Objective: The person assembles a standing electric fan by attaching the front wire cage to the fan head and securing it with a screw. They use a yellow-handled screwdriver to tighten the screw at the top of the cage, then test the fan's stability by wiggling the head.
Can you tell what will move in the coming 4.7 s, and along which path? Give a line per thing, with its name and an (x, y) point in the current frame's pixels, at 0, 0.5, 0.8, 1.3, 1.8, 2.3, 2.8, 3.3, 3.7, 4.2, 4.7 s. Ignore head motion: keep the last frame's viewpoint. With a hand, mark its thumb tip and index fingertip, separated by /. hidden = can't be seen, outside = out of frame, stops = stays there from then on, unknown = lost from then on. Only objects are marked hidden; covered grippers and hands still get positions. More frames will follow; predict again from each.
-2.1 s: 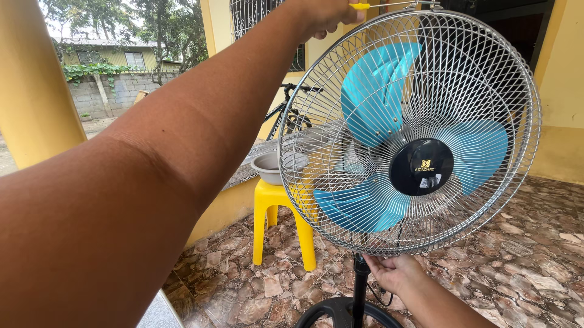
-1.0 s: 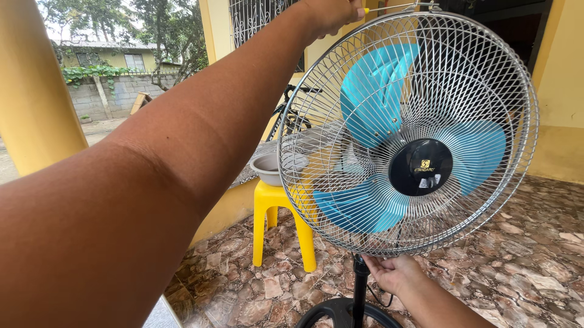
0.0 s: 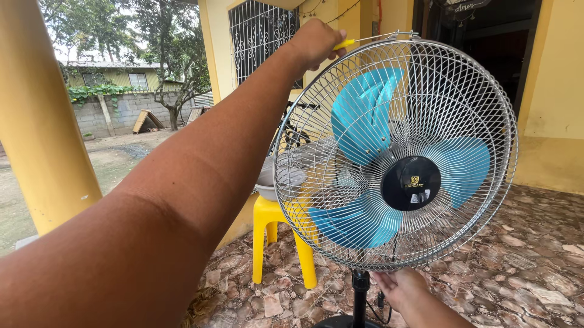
left hand: (345, 34)/(342, 53) (348, 43)/(337, 46) (351, 27)/(342, 42) (356, 38)/(343, 39) (353, 41)/(342, 39) (356, 42)/(343, 43) (353, 44)/(345, 43) (356, 40)/(349, 44) (360, 44)/(351, 43) (352, 35)/(345, 48) (353, 37)/(344, 35)
right hand: (397, 273)/(395, 275) (413, 273)/(405, 272) (420, 269)/(409, 270) (427, 270)/(416, 272) (425, 267)/(416, 269) (426, 268)/(415, 270) (427, 268)/(416, 269) (430, 268)/(421, 268) (464, 252)/(461, 249) (495, 60)/(493, 54) (409, 30)/(406, 26)

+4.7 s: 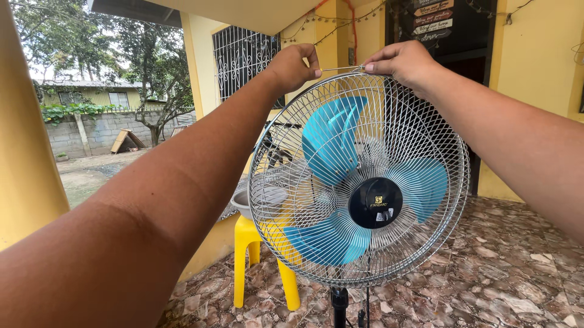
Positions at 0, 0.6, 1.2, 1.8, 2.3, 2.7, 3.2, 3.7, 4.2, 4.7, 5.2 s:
yellow-handled screwdriver: (320, 70) (319, 71) (315, 63) (321, 77) (313, 93) (314, 93) (332, 67) (331, 76) (335, 68) (333, 80) (339, 63)
standing fan with wire cage and blue blades: (375, 201) (374, 206) (373, 209) (375, 225) (363, 236) (366, 232) (370, 230) (380, 225) (380, 226) (376, 228) (379, 224)
left hand: (320, 74)/(312, 72) (321, 71)/(311, 76) (318, 55)/(311, 71) (324, 78)/(318, 86) (314, 95)/(311, 96) (320, 89)/(319, 100) (337, 73)/(325, 69) (333, 78)/(323, 82) (336, 70)/(332, 68) (336, 81)/(331, 86) (342, 65)/(340, 67)
right hand: (368, 69)/(366, 65) (366, 69)/(366, 65) (365, 57)/(365, 57) (368, 73)/(366, 74) (373, 88)/(366, 88) (375, 82)/(370, 82) (375, 75)/(368, 77) (370, 74)/(361, 77) (380, 72)/(367, 76) (379, 80)/(367, 80) (380, 74)/(370, 75)

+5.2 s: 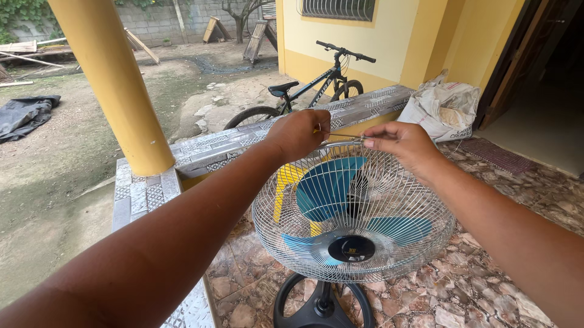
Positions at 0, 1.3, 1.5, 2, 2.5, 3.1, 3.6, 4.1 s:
yellow-handled screwdriver: (323, 132) (320, 142) (314, 142) (309, 138) (321, 136) (321, 143) (336, 139) (339, 139)
standing fan with wire cage and blue blades: (351, 247) (346, 248) (346, 248) (345, 247) (344, 248) (336, 249) (337, 246) (341, 243)
left hand: (324, 136)/(324, 135) (322, 144)/(312, 149) (318, 138)/(309, 150) (315, 138)/(311, 142) (326, 142)/(317, 140) (320, 144)/(322, 144) (328, 141)/(325, 140) (336, 142)/(335, 150)
right hand: (367, 144)/(364, 136) (371, 148)/(369, 135) (372, 148)/(372, 140) (368, 148)/(369, 142) (369, 149)/(371, 143) (366, 153)/(367, 146) (373, 152)/(372, 145) (375, 149)/(376, 143)

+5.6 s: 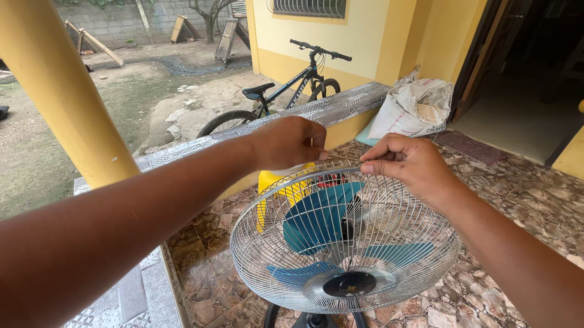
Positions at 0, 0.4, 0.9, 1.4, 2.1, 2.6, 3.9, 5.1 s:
yellow-handled screwdriver: (325, 154) (317, 163) (326, 155) (317, 162) (319, 173) (328, 159) (319, 169) (245, 165)
left hand: (329, 160)/(316, 158) (331, 156)/(328, 174) (338, 163)/(324, 162) (330, 158)/(315, 180) (333, 163)/(321, 194) (334, 162)/(322, 177) (345, 165)/(340, 175) (258, 161)/(258, 178)
right hand: (367, 169)/(366, 163) (366, 168)/(367, 161) (367, 165)/(364, 158) (368, 166)/(365, 157) (365, 167)/(363, 160) (389, 170)/(385, 157) (393, 171)/(391, 162) (446, 178)/(440, 177)

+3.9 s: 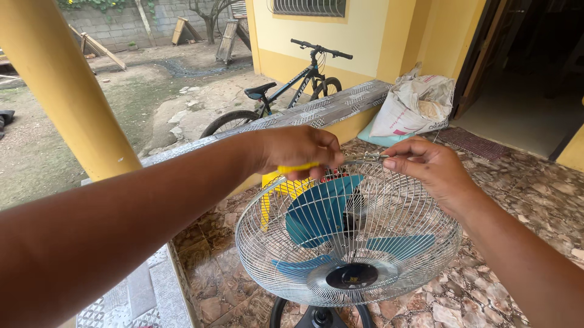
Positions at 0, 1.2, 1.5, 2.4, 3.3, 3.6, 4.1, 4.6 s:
yellow-handled screwdriver: (315, 165) (244, 164) (232, 201) (229, 268) (258, 293) (266, 289) (271, 294) (273, 301)
standing fan with wire cage and blue blades: (351, 274) (345, 271) (345, 273) (342, 268) (345, 249) (340, 250) (349, 246) (355, 247)
left hand: (339, 161)/(335, 170) (256, 160)/(257, 176) (244, 198)/(242, 220) (246, 240)/(247, 260) (271, 280)/(273, 280) (272, 274)/(271, 273) (279, 278)/(278, 277) (282, 284)/(279, 282)
right hand: (388, 166)/(386, 158) (441, 173)/(435, 172) (453, 218)/(443, 221) (430, 272)/(414, 284) (396, 294)/(389, 288) (393, 301)/(390, 296) (363, 306)/(370, 292) (356, 295)/(355, 290)

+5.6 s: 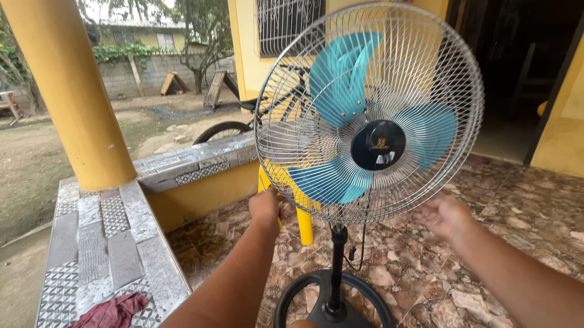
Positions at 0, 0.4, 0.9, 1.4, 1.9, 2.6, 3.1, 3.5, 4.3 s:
yellow-handled screwdriver: (276, 214) (246, 132) (284, 18) (296, 13) (309, 8) outside outside outside outside
standing fan with wire cage and blue blades: (377, 145) (378, 140) (384, 138) (382, 137) (383, 135) (384, 135) (386, 127) (389, 118) (403, 80)
left hand: (273, 190)/(279, 192) (255, 125)/(253, 126) (314, 25)/(298, 36) (350, 59)/(311, 18) outside/(309, 10) outside outside outside outside
right hand: (432, 202)/(437, 196) (481, 106)/(474, 104) (430, 5)/outside (407, 41)/outside (405, 29)/outside outside outside outside outside

